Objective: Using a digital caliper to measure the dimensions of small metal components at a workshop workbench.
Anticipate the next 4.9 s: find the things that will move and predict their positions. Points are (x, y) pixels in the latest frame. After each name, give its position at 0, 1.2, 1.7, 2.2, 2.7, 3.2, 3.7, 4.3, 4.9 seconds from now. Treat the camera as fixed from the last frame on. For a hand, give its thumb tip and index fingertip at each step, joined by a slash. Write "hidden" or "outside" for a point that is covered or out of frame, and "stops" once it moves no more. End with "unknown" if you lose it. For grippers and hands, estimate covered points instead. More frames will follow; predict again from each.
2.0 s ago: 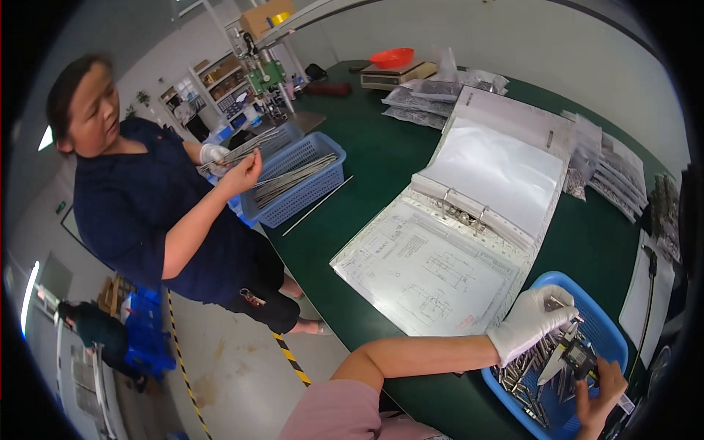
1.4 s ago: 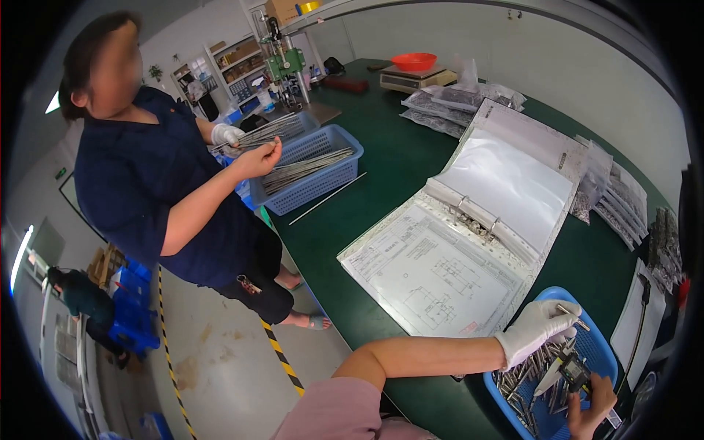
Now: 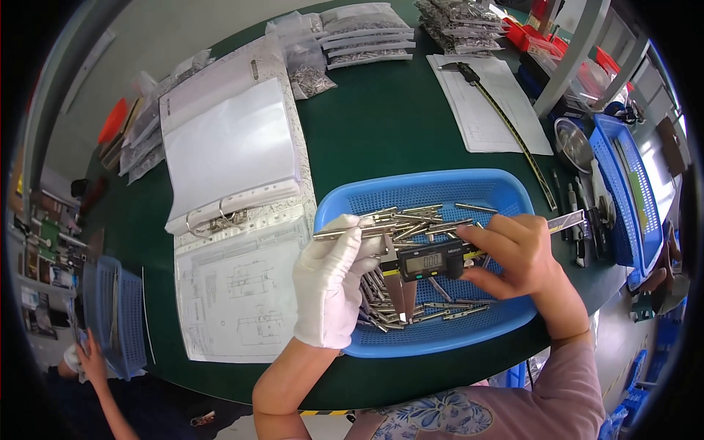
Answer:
digital caliper with black display: (433, 261) (428, 260) (429, 269) (426, 273) (427, 274) (427, 276) (449, 264) (450, 142) (395, 142)
small steel pin with holes: (354, 230) (348, 232) (345, 218) (366, 240) (369, 245) (369, 249) (370, 227) hidden hidden
left hand: (352, 235)/(354, 219) (341, 234)/(345, 220) (348, 232)/(360, 213) (351, 250)/(363, 232) (353, 256)/(367, 238) (351, 258)/(367, 242) (359, 234)/(367, 222) (448, 288)/(444, 284) (444, 294)/(443, 292)
right hand: (466, 273)/(472, 231) (467, 270)/(471, 239) (462, 279)/(474, 242) (462, 281)/(469, 244) (463, 281)/(470, 243) (469, 278)/(469, 248) (470, 275)/(483, 238) (471, 170)/(477, 149) (415, 160)/(423, 144)

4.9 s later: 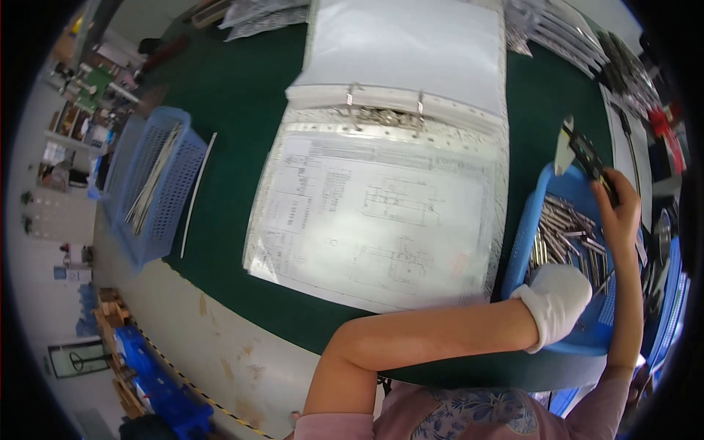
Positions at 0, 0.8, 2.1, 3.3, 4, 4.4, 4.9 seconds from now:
digital caliper with black display: (586, 156) (585, 157) (587, 178) (588, 178) (578, 174) (574, 172) (572, 170)
left hand: (564, 312)/(562, 309) (594, 305)/(590, 288) (580, 321)/(589, 282) (575, 326)/(581, 290) (599, 262)/(597, 275) (567, 212)/(588, 240) (563, 221)/(580, 233)
right hand: (596, 184)/(604, 175) (601, 183)/(604, 173) (597, 203)/(607, 189) (598, 205)/(607, 189) (586, 201)/(597, 186) stops

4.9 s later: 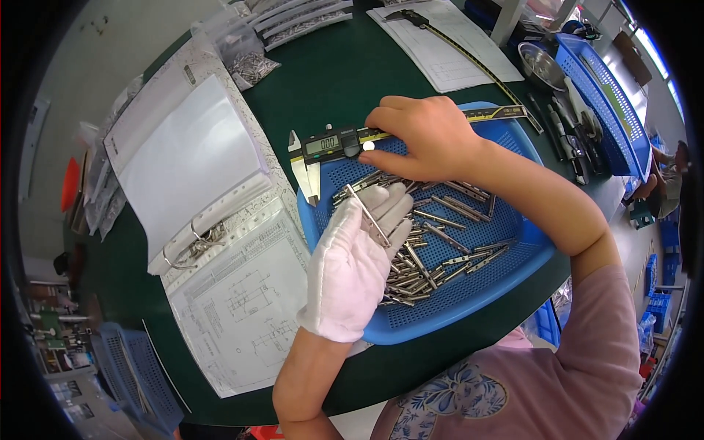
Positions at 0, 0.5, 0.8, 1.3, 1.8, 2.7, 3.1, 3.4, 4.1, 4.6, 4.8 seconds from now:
digital caliper with black display: (334, 144) (334, 146) (356, 103) (496, 209) (467, 209) (476, 231) (469, 202) (467, 201) (467, 199) (467, 203) (464, 205)
small steel pin with holes: (368, 216) (367, 211) (371, 180) (383, 180) (368, 189) (370, 205) (375, 204) (378, 204) (379, 205) (397, 197) (400, 197)
left hand: (347, 205)/(380, 192) (355, 202)/(378, 195) (382, 190)/(401, 188) (344, 177)/(375, 175) (327, 196)/(365, 179) (344, 223)/(354, 196) (349, 228)/(354, 198) (353, 227)/(359, 200) (355, 230)/(360, 202) (354, 232)/(365, 200) (354, 231)/(366, 200)
right hand: (373, 157)/(381, 129) (371, 160)/(377, 132) (387, 117)/(394, 94) (507, 217)/(523, 151) (475, 224)/(509, 178) (492, 231)/(535, 171) (487, 209)/(527, 160) (486, 209)/(524, 160) (487, 206)/(516, 160) (488, 204)/(518, 166) (488, 202)/(518, 169)

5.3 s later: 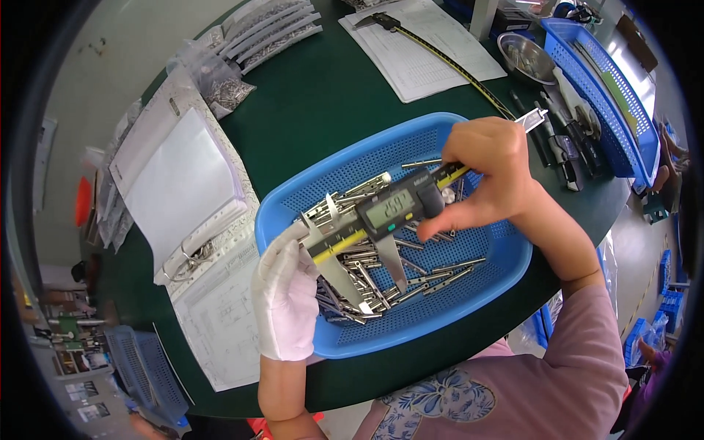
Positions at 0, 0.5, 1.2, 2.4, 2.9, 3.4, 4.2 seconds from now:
digital caliper with black display: (400, 205) (379, 172) (371, 165) hidden (393, 226) (394, 228) (396, 231)
small steel pin with holes: (350, 198) (332, 237) (313, 228) (300, 229) (300, 230) (301, 231) (302, 236)
left hand: (289, 248)/(303, 230) (345, 248)/(342, 243) (320, 230)/(318, 228) (265, 250)/(259, 247) (265, 252)/(260, 248) (265, 254)/(260, 252) (266, 263)/(262, 260)
right hand: (427, 226)/(467, 171) (411, 201)/(443, 149) (416, 185)/(433, 144) unknown

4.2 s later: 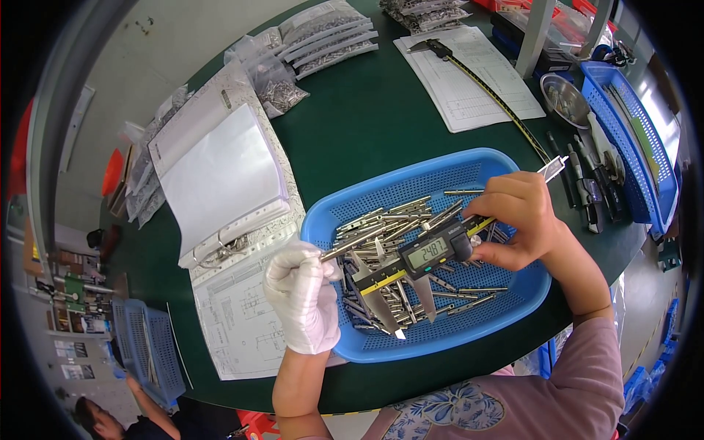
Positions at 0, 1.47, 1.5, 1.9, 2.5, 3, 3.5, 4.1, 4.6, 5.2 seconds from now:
digital caliper with black display: (436, 250) (433, 249) (433, 245) (462, 194) (391, 196) (393, 181) (431, 230) (431, 243) stops
small steel pin with holes: (352, 242) (357, 238) (356, 235) (375, 266) hidden hidden (343, 222) (354, 231) stops
left hand: (314, 262)/(310, 259) (309, 254)/(307, 249) (308, 249)/(307, 245) (374, 244)/(376, 240) (331, 220)/(343, 213) (334, 219)/(367, 211) (304, 226)/(344, 210) (317, 239)/(342, 222) (317, 240)/(341, 224) (315, 242)/(339, 229)
right hand: (473, 253)/(480, 213) (476, 249)/(479, 216) (476, 249)/(479, 215) (483, 222)/(493, 181) (429, 215)/(415, 201) (428, 200)/(412, 188) (463, 248)/(467, 204) (466, 252)/(486, 210) (465, 252)/(483, 211) (472, 245)/(473, 212)

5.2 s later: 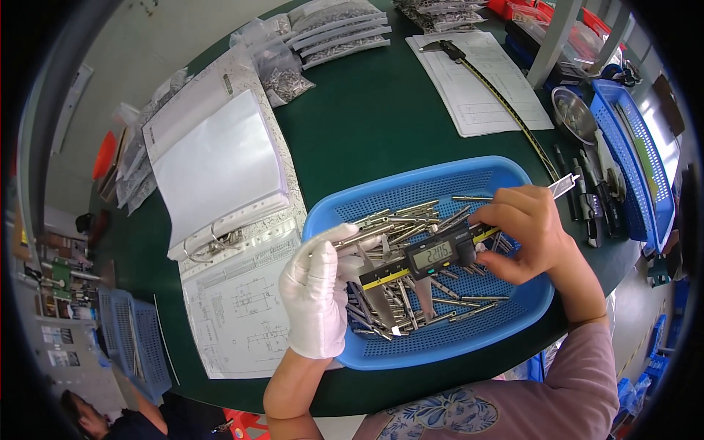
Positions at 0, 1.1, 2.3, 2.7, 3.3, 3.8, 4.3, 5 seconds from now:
digital caliper with black display: (441, 253) (436, 256) (439, 255) (442, 256) (441, 254) (495, 233) (433, 113) (459, 129)
small steel pin with holes: (362, 236) (361, 235) (359, 239) (361, 240) (358, 240) (388, 226) (388, 209) (380, 222)
left hand: (322, 243)/(347, 230) (319, 244)/(347, 225) (320, 249)/(345, 234) (321, 250)/(346, 234) (346, 246)/(352, 229) (392, 230)/(395, 215) (403, 219)/(411, 231) (397, 224)/(405, 228)
right hand: (482, 253)/(485, 221) (475, 261)/(488, 224) (478, 259)/(489, 223) (486, 255)/(488, 226) (487, 251)/(491, 224) (498, 253)/(524, 209) (442, 155)/(472, 139) (474, 168)/(491, 149)

